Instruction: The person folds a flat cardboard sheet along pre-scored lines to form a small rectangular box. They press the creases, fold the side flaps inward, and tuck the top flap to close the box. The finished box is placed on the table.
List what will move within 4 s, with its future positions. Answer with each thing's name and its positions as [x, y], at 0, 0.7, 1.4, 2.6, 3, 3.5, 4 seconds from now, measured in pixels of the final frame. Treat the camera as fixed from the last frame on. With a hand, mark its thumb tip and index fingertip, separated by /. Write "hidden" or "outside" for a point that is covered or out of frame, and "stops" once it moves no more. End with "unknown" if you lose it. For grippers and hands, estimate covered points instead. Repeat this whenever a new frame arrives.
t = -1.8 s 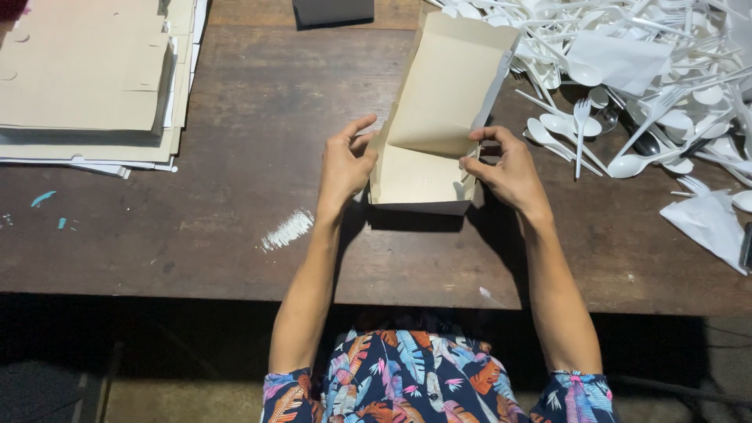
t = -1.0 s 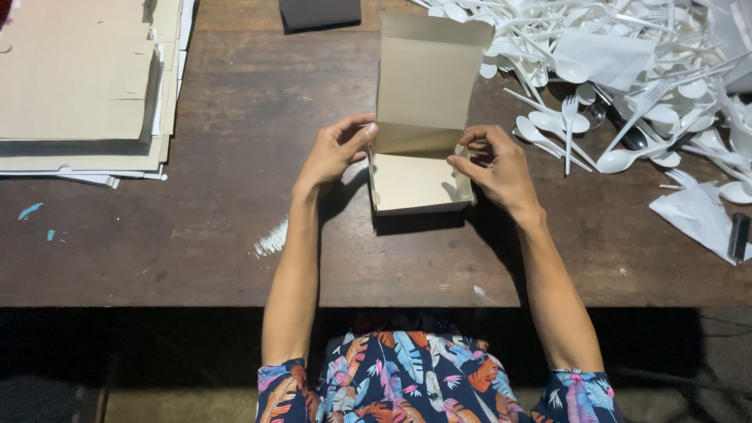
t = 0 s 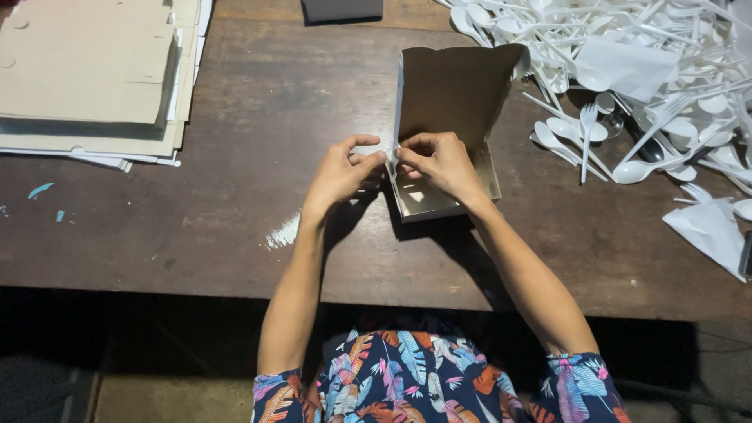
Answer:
white folding cardboard box: [449, 132] [452, 133] [453, 131] [451, 136] [451, 139] [449, 138] [439, 152]
left hand: [387, 157]/[378, 141] [389, 156]/[386, 149] [390, 163]/[388, 150] [392, 166]/[382, 147] [412, 179]/[395, 139] [404, 168]/[400, 140] [404, 154]/[390, 99]
right hand: [395, 155]/[399, 151] [396, 161]/[401, 163] [405, 162]/[398, 164] [401, 167]/[398, 174] [426, 180]/[427, 182] [413, 175]/[424, 181] [486, 136]/[530, 117]

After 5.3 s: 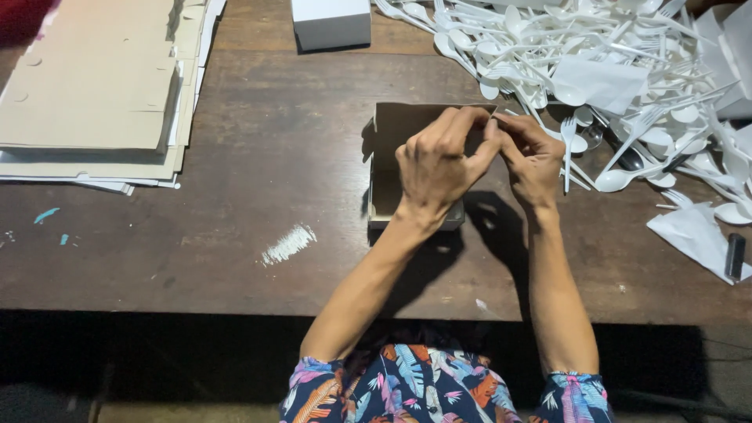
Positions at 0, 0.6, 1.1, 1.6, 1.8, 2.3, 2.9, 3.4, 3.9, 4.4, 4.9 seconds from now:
white folding cardboard box: [405, 159] [408, 158] [404, 158] [405, 162] [406, 162] [404, 159] [426, 142] [437, 168] [440, 161] [438, 155] [441, 148]
left hand: [492, 123]/[483, 127] [475, 148]/[467, 141] [474, 151]/[474, 147] [475, 151]/[475, 152] [473, 153]/[466, 150] [464, 156]/[454, 158] [451, 171]/[454, 142] [390, 144]/[382, 134] [387, 136]/[387, 130] [386, 132]/[386, 127] [389, 130]/[389, 124]
right hand: [491, 126]/[493, 119] [487, 137]/[487, 135] [486, 135]/[485, 136] [487, 138]/[486, 141] [483, 141]/[484, 137] [477, 152]/[482, 142] [490, 138]/[501, 124] [492, 138]/[527, 127] [394, 138]/[404, 135] [397, 141]/[398, 137] [398, 133]/[398, 124]

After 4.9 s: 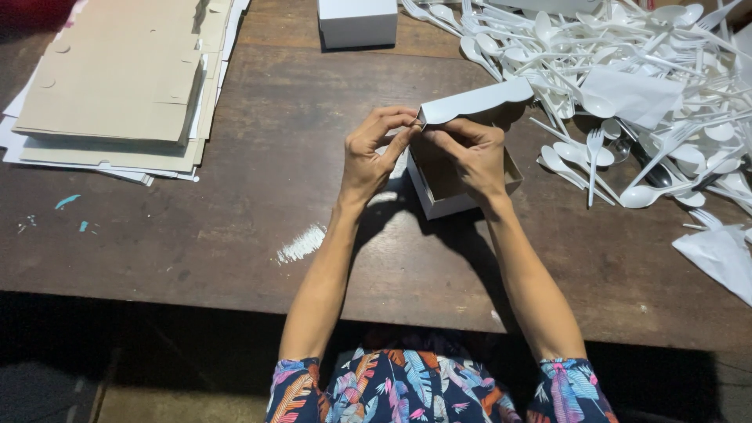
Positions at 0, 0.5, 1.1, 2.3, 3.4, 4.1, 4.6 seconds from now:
white folding cardboard box: [468, 148] [469, 151] [471, 150] [460, 178] [457, 183] [449, 178] [453, 173]
left hand: [417, 127]/[417, 121] [422, 125]/[411, 99] [426, 118]/[425, 113] [399, 172]/[429, 148] [412, 212]/[423, 166] [437, 212]/[419, 154] [407, 173]/[401, 149]
right hand: [424, 130]/[425, 122] [425, 116]/[427, 116] [441, 117]/[436, 116] [508, 187]/[502, 162] [501, 226]/[498, 181] [484, 229]/[487, 184] [491, 191]/[494, 171]

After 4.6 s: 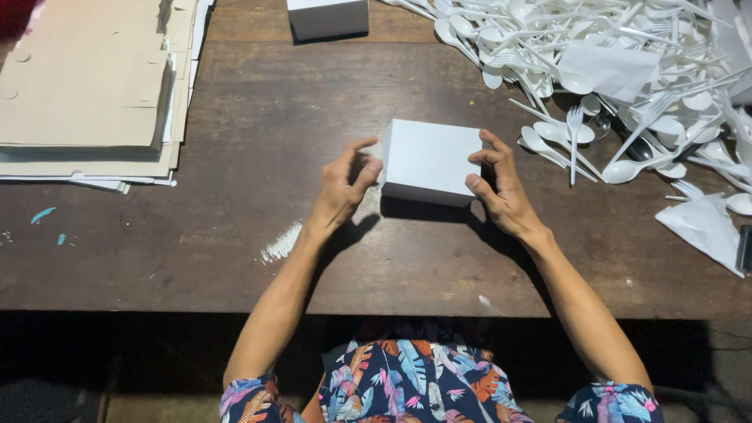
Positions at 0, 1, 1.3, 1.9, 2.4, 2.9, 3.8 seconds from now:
white folding cardboard box: [431, 162] [431, 160] [432, 159] [441, 161] [436, 171] [425, 170] [336, 4]
left hand: [384, 165]/[377, 140] [393, 194]/[380, 171] [398, 200]/[384, 165] [413, 157]/[393, 136] [404, 220]/[367, 137] [364, 135]/[381, 131] [312, 53]/[285, 17]
right hand: [470, 177]/[472, 157] [419, 192]/[428, 160] [415, 197]/[425, 161] [495, 123]/[478, 114] [508, 199]/[496, 146] [479, 122]/[453, 141] [377, 3]/outside

